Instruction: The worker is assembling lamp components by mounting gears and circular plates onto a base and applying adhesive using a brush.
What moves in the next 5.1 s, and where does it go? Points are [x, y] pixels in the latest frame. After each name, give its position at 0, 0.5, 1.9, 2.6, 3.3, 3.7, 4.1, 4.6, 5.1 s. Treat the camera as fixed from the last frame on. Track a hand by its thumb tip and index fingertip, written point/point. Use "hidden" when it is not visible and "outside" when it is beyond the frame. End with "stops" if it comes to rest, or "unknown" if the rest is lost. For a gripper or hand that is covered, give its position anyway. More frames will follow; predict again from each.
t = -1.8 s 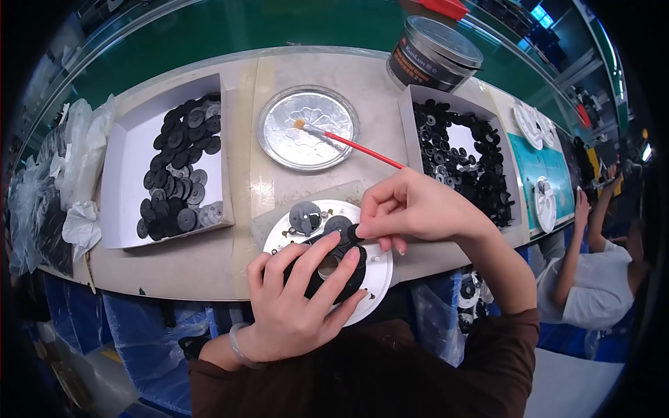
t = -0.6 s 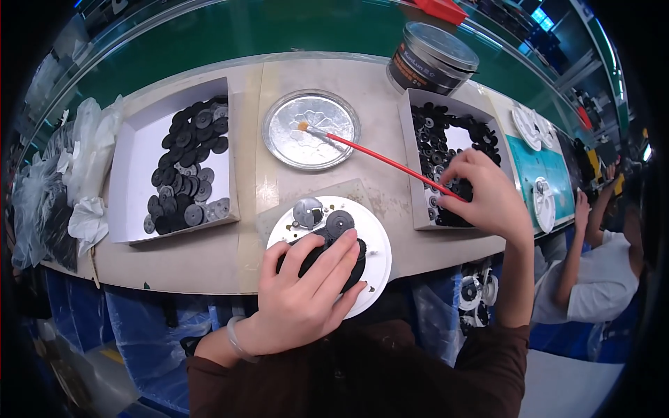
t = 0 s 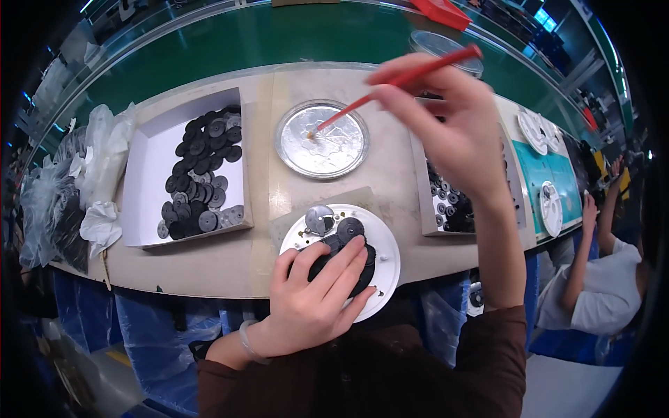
red-handled brush: [395, 84] [375, 84] [472, 287] [481, 246] [451, 177] [403, 151] [410, 154] stops
white round base with black mechanism: [340, 262] [347, 265] [334, 268] [333, 266] [333, 264] [339, 263] [289, 85] [202, 56] [187, 59]
white round base with black mechanism: hidden hidden hidden hidden hidden hidden hidden [489, 284] [474, 288]
right hand: [381, 96]/[375, 79] [344, 93]/[341, 94] [465, 310]/[466, 302] [487, 253]/[483, 257] [463, 176]/[448, 164] [487, 181]/[479, 165] [541, 231]/[543, 216] [504, 293]/[503, 297] [479, 292]/[478, 297]

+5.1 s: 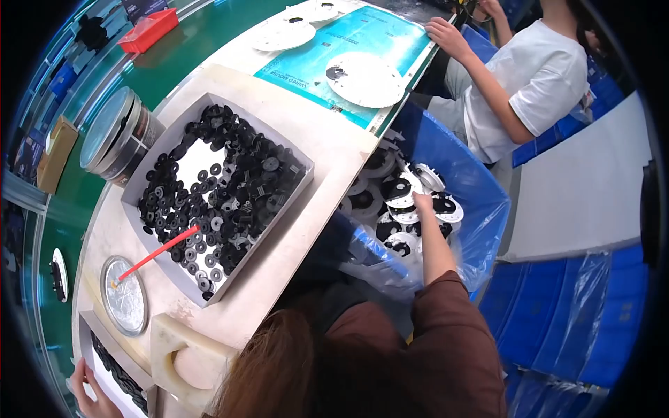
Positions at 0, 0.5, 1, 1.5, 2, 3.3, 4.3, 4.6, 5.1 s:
white round base with black mechanism: [403, 190] [417, 221] [205, 373] [196, 353] [212, 358] [207, 356] [207, 366] stops
large dark gray gear: hidden hidden hidden hidden hidden [109, 371] [174, 356] stops
left hand: [83, 369]/[78, 358] [130, 387]/[118, 373] [197, 393]/[173, 401] [219, 373]/[200, 380] [226, 379]/[207, 382] [231, 372]/[210, 374] [226, 378]/[181, 363] stops
right hand: [410, 189]/[415, 192] [452, 192]/[432, 183] [215, 372]/[200, 350] [186, 328]/[174, 315] [188, 326]/[179, 323] [114, 373]/[109, 363] [186, 349]/[204, 350] [182, 353]/[201, 351] [150, 217]/[166, 217]

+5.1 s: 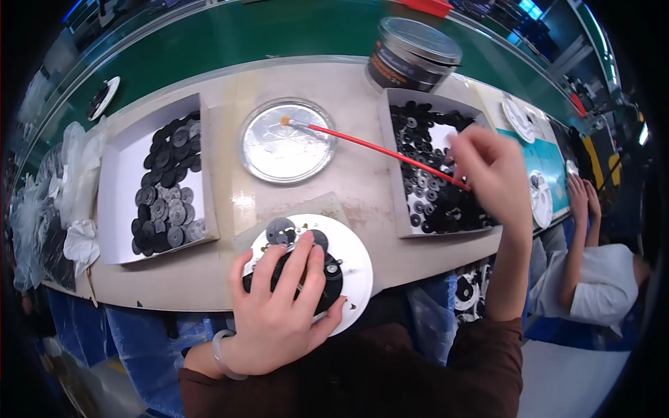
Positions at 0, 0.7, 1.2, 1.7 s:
small black gear: hidden hidden [431, 116] [448, 112]
right hand: [451, 145]/[450, 156] [443, 122]/[443, 114] [434, 119]/[434, 115] [453, 100]/[446, 104]

